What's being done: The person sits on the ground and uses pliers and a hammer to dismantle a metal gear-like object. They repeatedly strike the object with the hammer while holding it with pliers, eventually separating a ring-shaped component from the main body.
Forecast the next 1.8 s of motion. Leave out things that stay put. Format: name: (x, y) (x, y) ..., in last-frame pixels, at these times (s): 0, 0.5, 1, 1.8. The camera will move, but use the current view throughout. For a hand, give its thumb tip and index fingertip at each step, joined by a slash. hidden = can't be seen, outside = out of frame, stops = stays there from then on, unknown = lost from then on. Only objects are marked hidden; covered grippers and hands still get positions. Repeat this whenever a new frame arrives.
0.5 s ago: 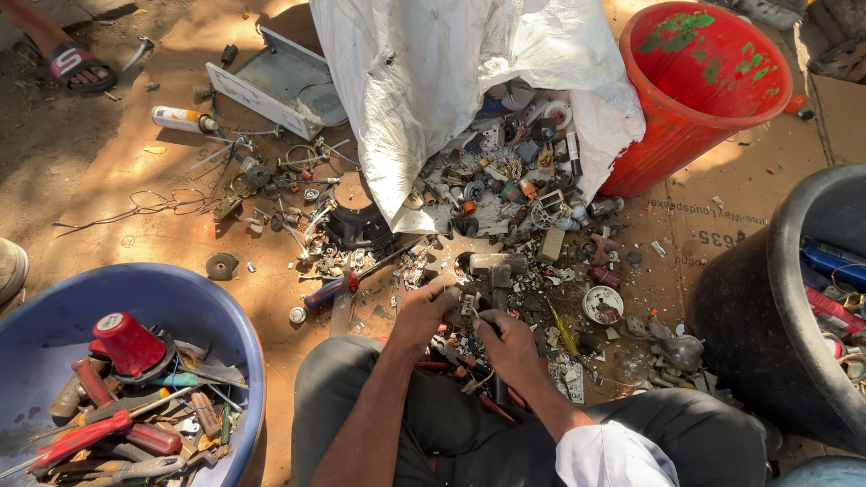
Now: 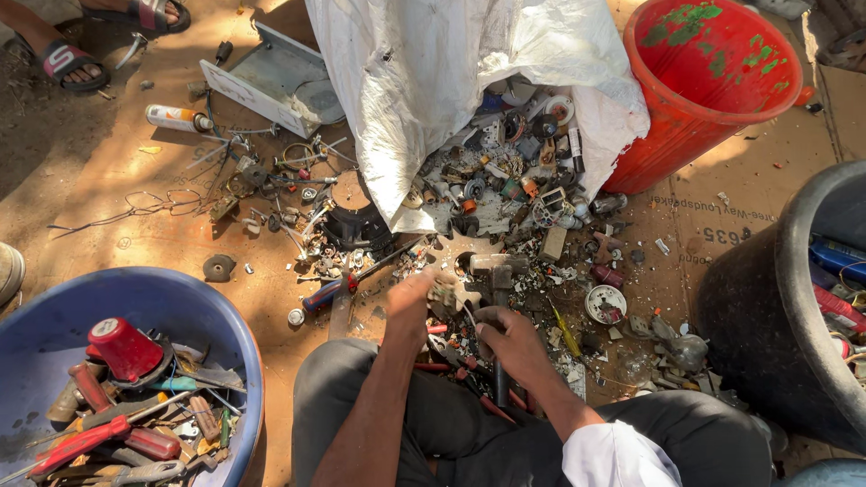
metal hammer: (501, 322) (501, 322) (504, 321) (480, 309)
left hand: (427, 271)/(441, 278) (442, 289)/(429, 296) (445, 283)/(446, 283) (446, 283)/(439, 298)
right hand: (478, 327)/(475, 317) (487, 319)/(475, 314) (506, 307)/(511, 305) (478, 323)/(491, 296)

